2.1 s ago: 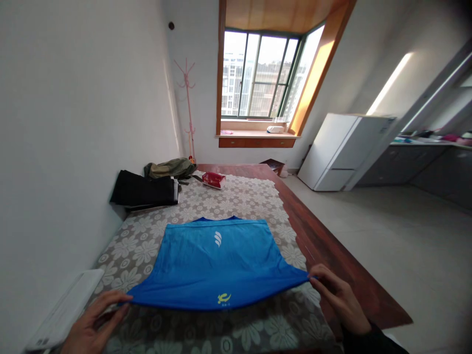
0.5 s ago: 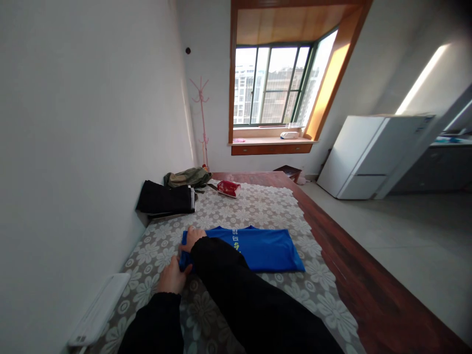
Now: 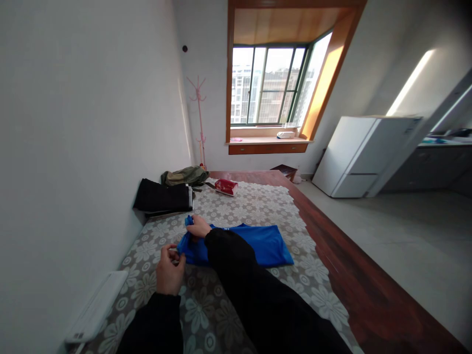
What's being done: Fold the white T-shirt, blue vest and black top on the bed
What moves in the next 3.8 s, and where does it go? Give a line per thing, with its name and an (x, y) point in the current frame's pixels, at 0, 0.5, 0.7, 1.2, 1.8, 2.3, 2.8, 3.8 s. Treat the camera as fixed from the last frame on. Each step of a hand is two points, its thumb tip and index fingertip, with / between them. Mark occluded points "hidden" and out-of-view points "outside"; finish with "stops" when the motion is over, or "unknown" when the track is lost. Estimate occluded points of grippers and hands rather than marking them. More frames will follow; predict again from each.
blue vest: (240, 241) (248, 235) (252, 239) (256, 245) (257, 244) (298, 231) (322, 230) (329, 231)
left hand: (182, 253)/(177, 246) (262, 248)/(264, 230) (276, 263)/(276, 244) (252, 257)/(252, 243) (251, 256)/(250, 242) (247, 254)/(246, 240) (249, 257)/(248, 245) (184, 208)/(186, 205)

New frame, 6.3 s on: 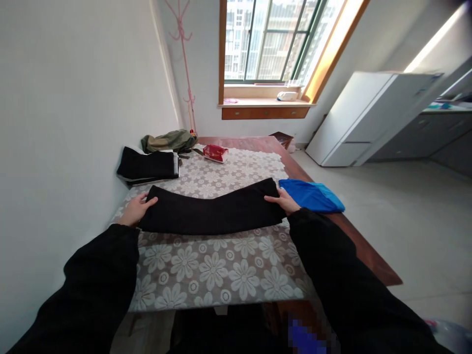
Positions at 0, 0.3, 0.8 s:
black top with chest logo: (212, 213) (213, 201) (212, 200)
left hand: (158, 200)/(155, 196) (165, 190)/(161, 181) (166, 190)/(167, 190)

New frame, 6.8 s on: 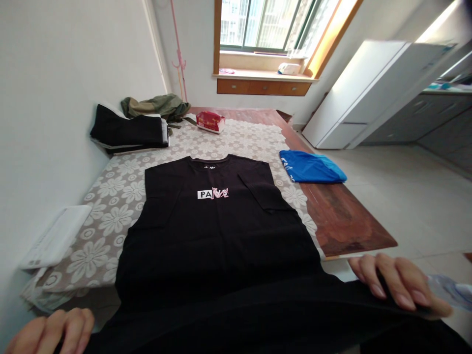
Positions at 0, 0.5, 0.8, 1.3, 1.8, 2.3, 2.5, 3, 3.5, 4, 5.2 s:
black top with chest logo: (218, 251) (219, 254) (217, 245) (208, 200) (207, 198) (215, 179) (215, 179) (217, 176) (217, 196) (215, 172) (214, 175)
right hand: (429, 307)/(418, 303) outside (444, 271)/(413, 267) (262, 150)/(262, 151) (260, 158)/(260, 153) (271, 166)/(271, 160) (285, 200)/(289, 200) (294, 196)/(301, 198) (314, 219)/(309, 215) (307, 161)/(302, 164) (218, 179)/(217, 164)

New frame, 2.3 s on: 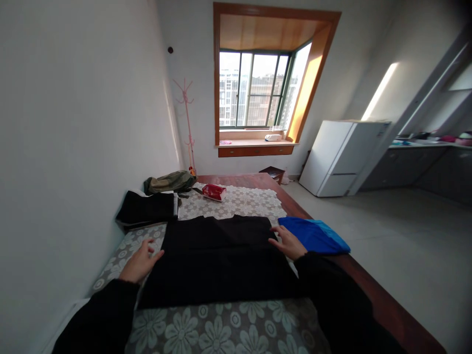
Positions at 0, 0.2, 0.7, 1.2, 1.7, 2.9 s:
black top with chest logo: (220, 261) (220, 261) (222, 259) (223, 286) (220, 259) (219, 252)
left hand: (162, 251)/(155, 244) (148, 293)/(141, 296) (148, 293)/(142, 298) (122, 353)/(129, 335) (139, 266)/(138, 262) (221, 256)/(220, 240)
right hand: (271, 241)/(270, 233) (292, 282)/(297, 281) (298, 281)/(307, 280) (324, 315)/(320, 306) (299, 245)/(298, 243) (223, 256)/(221, 239)

